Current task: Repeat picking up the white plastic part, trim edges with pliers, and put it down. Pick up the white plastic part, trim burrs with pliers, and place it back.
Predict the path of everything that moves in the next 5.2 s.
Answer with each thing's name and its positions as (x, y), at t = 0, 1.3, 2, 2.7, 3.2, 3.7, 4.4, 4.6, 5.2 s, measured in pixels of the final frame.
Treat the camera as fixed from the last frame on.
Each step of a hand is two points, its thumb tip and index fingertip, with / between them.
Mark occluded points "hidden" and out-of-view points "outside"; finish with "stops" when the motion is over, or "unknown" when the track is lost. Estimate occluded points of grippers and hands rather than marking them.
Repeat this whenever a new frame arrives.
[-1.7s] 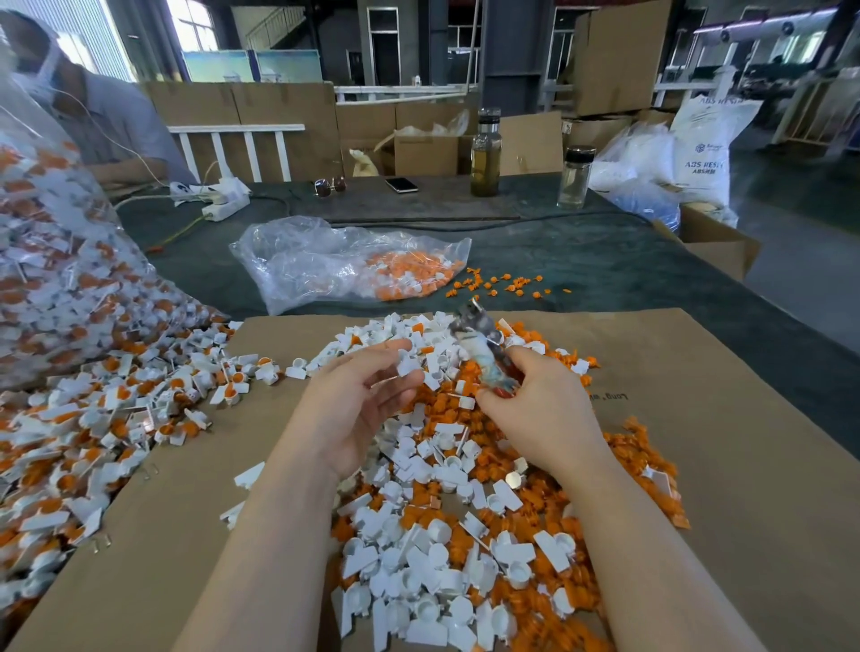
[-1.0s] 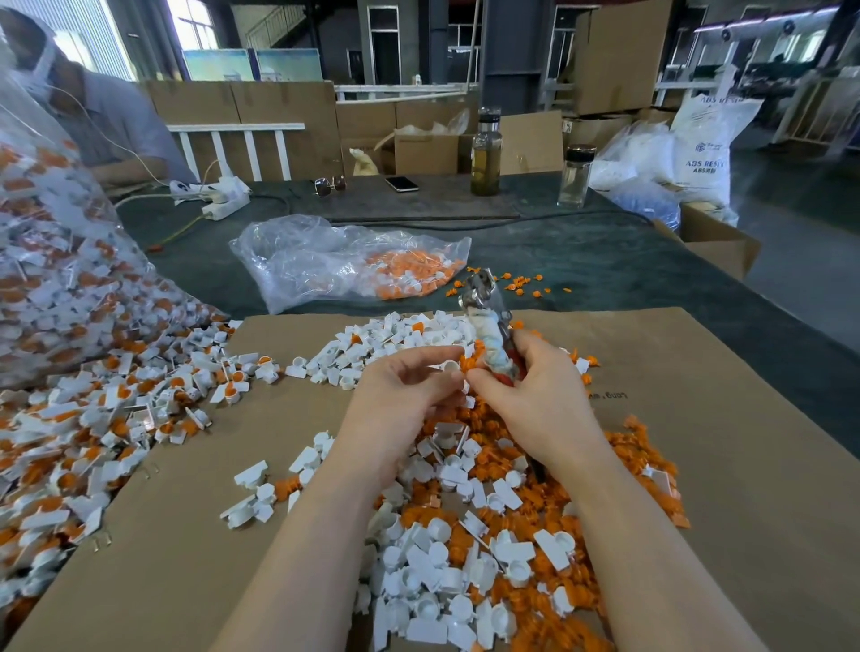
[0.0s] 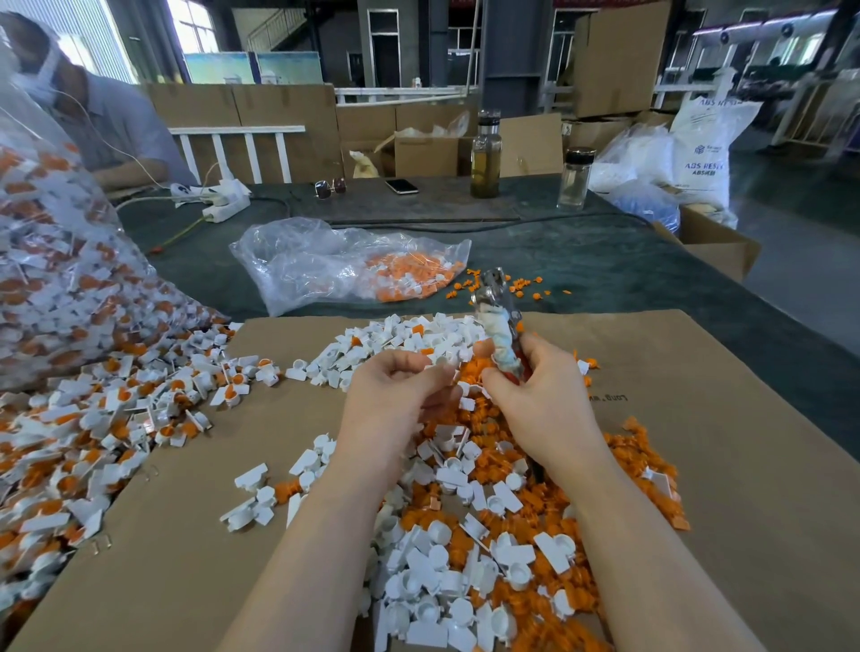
metal pliers with taped handle: (500, 324) (503, 318) (487, 324) (471, 352) (460, 361) (457, 364) (485, 368) (470, 380) (462, 396)
white plastic part: (437, 360) (459, 352) (457, 356) (416, 333) (414, 330) (391, 324) (202, 363) hidden hidden
small orange plastic insert: (480, 363) (472, 352) (470, 355) (429, 333) (424, 331) (394, 328) hidden hidden hidden
left hand: (456, 365)/(434, 364) (467, 354)/(460, 349) (469, 352)/(461, 356) (424, 334)/(422, 336) (417, 335)/(418, 333) (389, 336)/(393, 333) (200, 384)/(201, 377) (205, 364)/(219, 363) (371, 424)/(383, 415)
right hand: (483, 366)/(480, 350) (477, 355)/(489, 343) (473, 369)/(476, 352) (460, 405)/(462, 393) (463, 417)/(452, 409) (458, 408)/(459, 407) (493, 404)/(507, 406) (487, 413)/(495, 412) (469, 423)/(480, 415)

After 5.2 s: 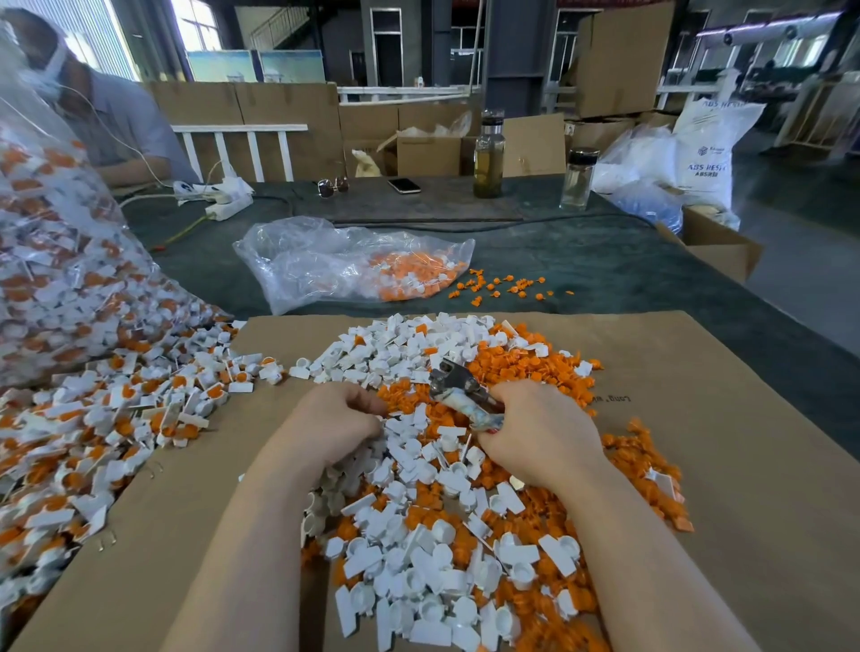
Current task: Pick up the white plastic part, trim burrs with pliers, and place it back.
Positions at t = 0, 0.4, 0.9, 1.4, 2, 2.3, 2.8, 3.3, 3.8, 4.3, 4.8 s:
metal pliers with taped handle: (465, 395) (460, 394) (495, 344) (503, 327) (508, 319) (509, 320) (507, 319) (501, 324) (498, 326) (494, 325) (486, 348)
white plastic part: hidden (397, 372) (415, 356) (422, 353) (449, 359) (454, 352) (459, 348) (461, 350) (459, 353) (456, 350) (429, 341)
small orange plastic insert: hidden hidden hidden (483, 356) (472, 352) (471, 347) (475, 346) (474, 349) (472, 351) (469, 347) (441, 338)
left hand: (374, 423)/(387, 414) (390, 371)/(394, 368) (419, 366)/(419, 356) (440, 357)/(433, 353) (460, 366)/(449, 364) (465, 362)/(457, 359) (472, 358)/(463, 354) (470, 360)/(459, 359) (468, 362)/(460, 360) (465, 358)/(455, 355) (437, 342)/(432, 343)
right hand: (472, 422)/(483, 414) (469, 420)/(476, 412) (485, 382)/(496, 368) (481, 366)/(480, 349) (473, 350)/(482, 345) (475, 345)/(486, 343) (475, 347)/(490, 351) (475, 352)/(488, 352) (472, 353)/(487, 352) (469, 354)/(481, 347) (471, 389)/(469, 370)

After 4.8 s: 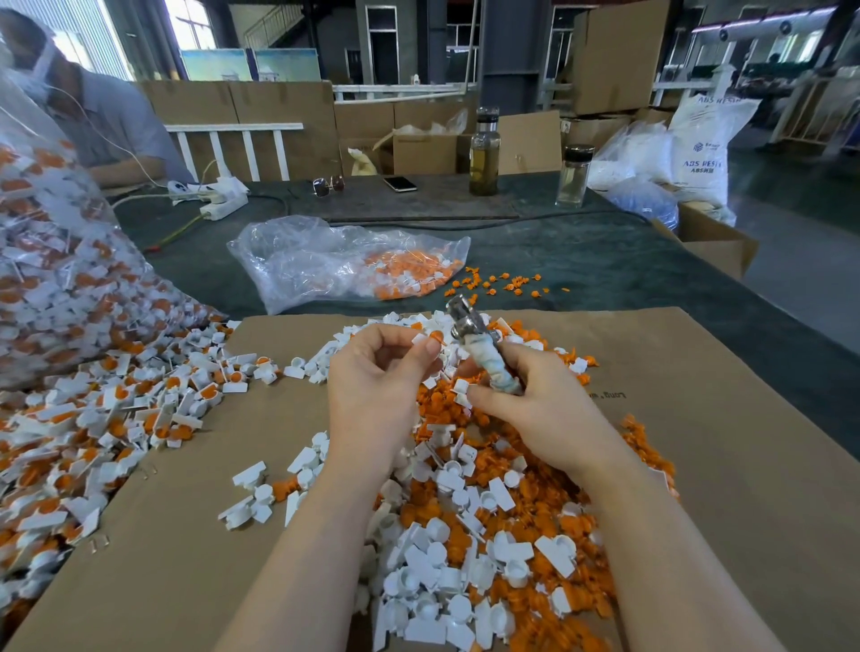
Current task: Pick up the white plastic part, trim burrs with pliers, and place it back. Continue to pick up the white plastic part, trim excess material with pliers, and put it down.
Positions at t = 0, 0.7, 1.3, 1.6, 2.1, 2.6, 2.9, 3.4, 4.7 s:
metal pliers with taped handle: (480, 345) (464, 359) (462, 360) (491, 347) (480, 374) (463, 385) (474, 361) (479, 348) (492, 324)
white plastic part: (423, 339) (417, 332) (390, 320) (256, 367) hidden hidden hidden hidden hidden
small orange plastic insert: (435, 336) (429, 332) (394, 324) (245, 367) hidden hidden hidden hidden hidden
white plastic part: hidden hidden hidden hidden hidden hidden hidden (402, 407) (436, 354)
left hand: (431, 340)/(425, 341) (427, 337)/(424, 336) (391, 334)/(390, 331) (253, 369)/(260, 361) (179, 393)/(187, 377) (398, 396)/(389, 392) (409, 401)/(395, 406) (418, 419)/(407, 401) (444, 364)/(434, 362)
right hand: (465, 386)/(463, 368) (461, 402)/(453, 397) (463, 395)/(465, 397) (478, 374)/(492, 376) (484, 401)/(499, 404) (477, 413)/(488, 406) (474, 394)/(491, 388) (477, 381)/(482, 368) (462, 354)/(475, 341)

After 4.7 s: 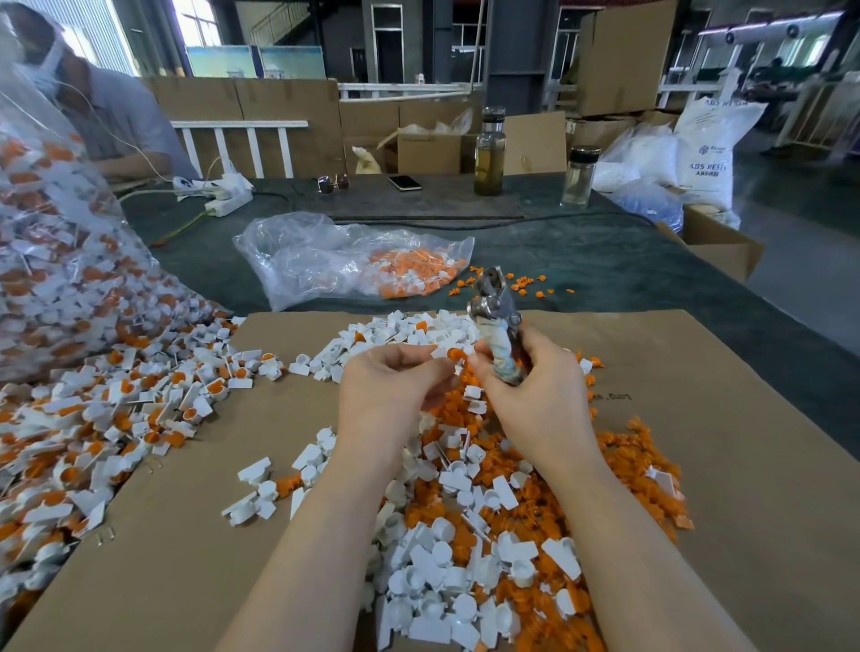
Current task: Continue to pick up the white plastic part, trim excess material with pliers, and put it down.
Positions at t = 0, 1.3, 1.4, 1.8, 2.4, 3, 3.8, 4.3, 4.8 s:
metal pliers with taped handle: (499, 324) (498, 323) (495, 323) (497, 338) (499, 325) (495, 326) (472, 360) (467, 360) (481, 350)
white plastic part: (442, 354) (463, 347) (461, 348) (431, 337) (445, 345) (460, 353) (427, 328) (423, 328) (299, 353)
small orange plastic insert: (457, 355) (476, 347) (473, 350) (444, 336) (455, 346) (469, 354) (438, 333) (434, 330) (289, 349)
left hand: (450, 363)/(440, 361) (475, 346)/(474, 350) (471, 346)/(469, 352) (434, 335)/(435, 336) (445, 342)/(443, 344) (459, 349)/(458, 354) (432, 334)/(434, 335) (429, 331)/(431, 334) (299, 356)/(308, 350)
right hand: (468, 353)/(481, 341) (475, 352)/(484, 352) (474, 354)/(480, 351) (475, 386)/(473, 372) (466, 355)/(472, 353) (468, 356)/(477, 341) (450, 406)/(455, 396) (458, 399)/(452, 401) (465, 380)/(479, 387)

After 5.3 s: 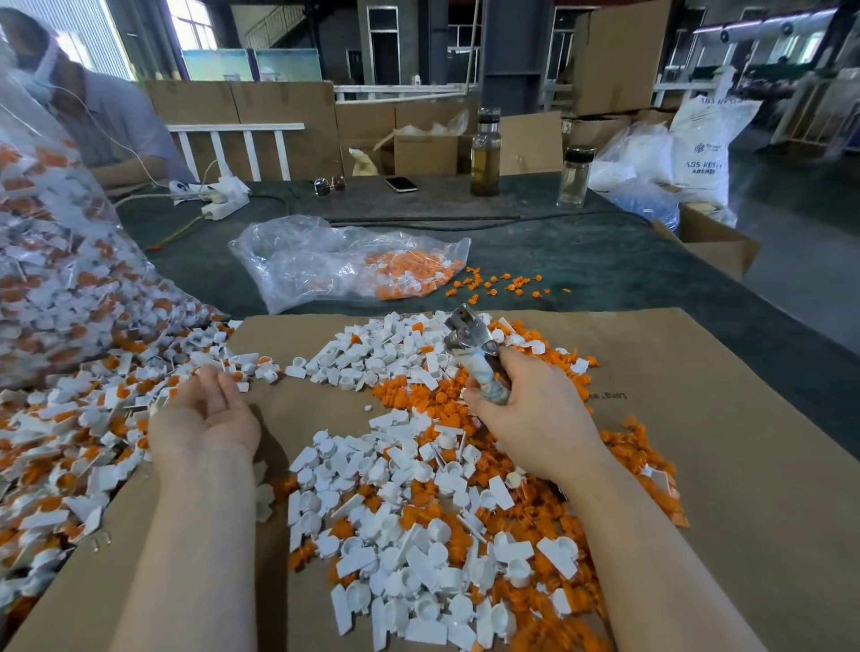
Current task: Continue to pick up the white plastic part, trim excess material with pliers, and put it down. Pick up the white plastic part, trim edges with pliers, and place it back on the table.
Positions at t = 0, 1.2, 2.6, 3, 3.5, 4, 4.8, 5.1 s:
metal pliers with taped handle: (477, 354) (441, 352) (455, 372) (450, 368) (473, 330) (486, 318) (498, 303) (496, 302)
white plastic part: hidden hidden hidden hidden (409, 381) (426, 379) (444, 350) (449, 345)
small orange plastic insert: hidden hidden hidden hidden (470, 368) (465, 365) (462, 346) (466, 342)
left hand: (192, 385)/(194, 376) (441, 441)/(432, 386) (415, 427)/(408, 399) (417, 424)/(420, 411) (406, 383)/(425, 366) (422, 387)/(429, 373) (452, 356)/(448, 354) (457, 351)/(454, 347)
right hand: (459, 385)/(480, 390) (460, 387)/(453, 363) (465, 399)/(470, 390) (465, 399)/(467, 387) (472, 369)/(471, 353) (468, 357)/(472, 361) (467, 342)/(473, 339) (469, 341)/(480, 339)

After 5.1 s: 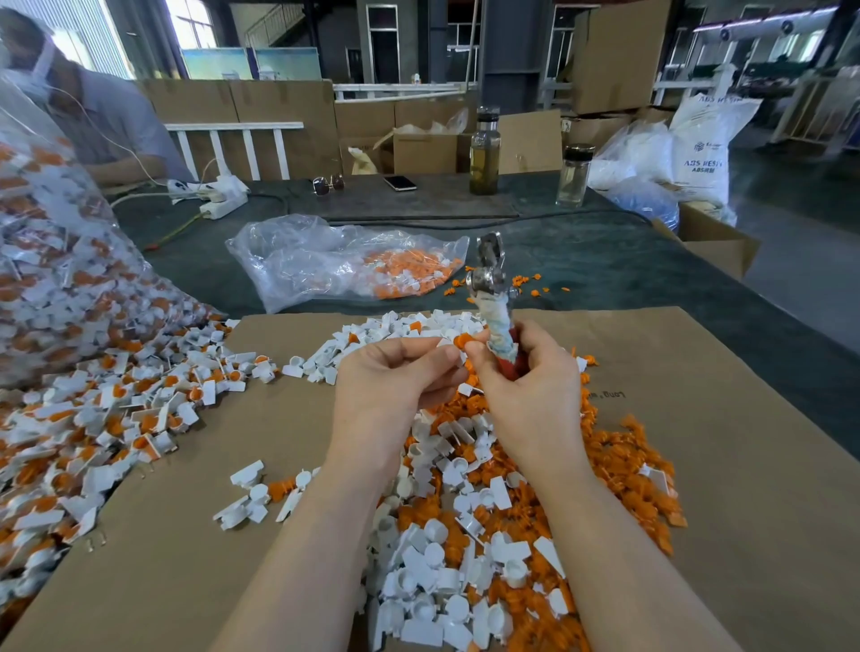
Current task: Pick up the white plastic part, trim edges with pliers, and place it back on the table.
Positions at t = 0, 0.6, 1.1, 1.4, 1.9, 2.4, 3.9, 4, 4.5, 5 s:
metal pliers with taped handle: (493, 301) (477, 306) (475, 306) (475, 307) (450, 357) (444, 356) (452, 364) (455, 363) (450, 364) (457, 362)
white plastic part: (446, 344) (442, 345) (437, 345) (428, 343) (398, 330) (392, 328) hidden hidden hidden hidden
small orange plastic insert: (464, 341) (457, 342) (452, 344) (441, 342) (409, 330) (403, 326) hidden hidden hidden hidden
white plastic part: hidden hidden hidden hidden hidden hidden hidden (405, 407) (402, 390) (411, 387)
left hand: (455, 350)/(451, 347) (455, 347)/(446, 345) (445, 343)/(439, 344) (437, 342)/(433, 341) (407, 332)/(405, 328) (400, 332)/(399, 329) (416, 407)/(404, 402) (412, 414)/(404, 408) (405, 383)/(408, 385) (404, 378)/(419, 375)
right hand: (466, 340)/(477, 338) (461, 351)/(469, 342) (456, 345)/(461, 343) (458, 350)/(456, 350) (451, 410)/(444, 380) (459, 410)/(449, 410) (464, 394)/(476, 387) (461, 393)/(477, 380) (469, 397)/(478, 392) (463, 389)/(480, 382)

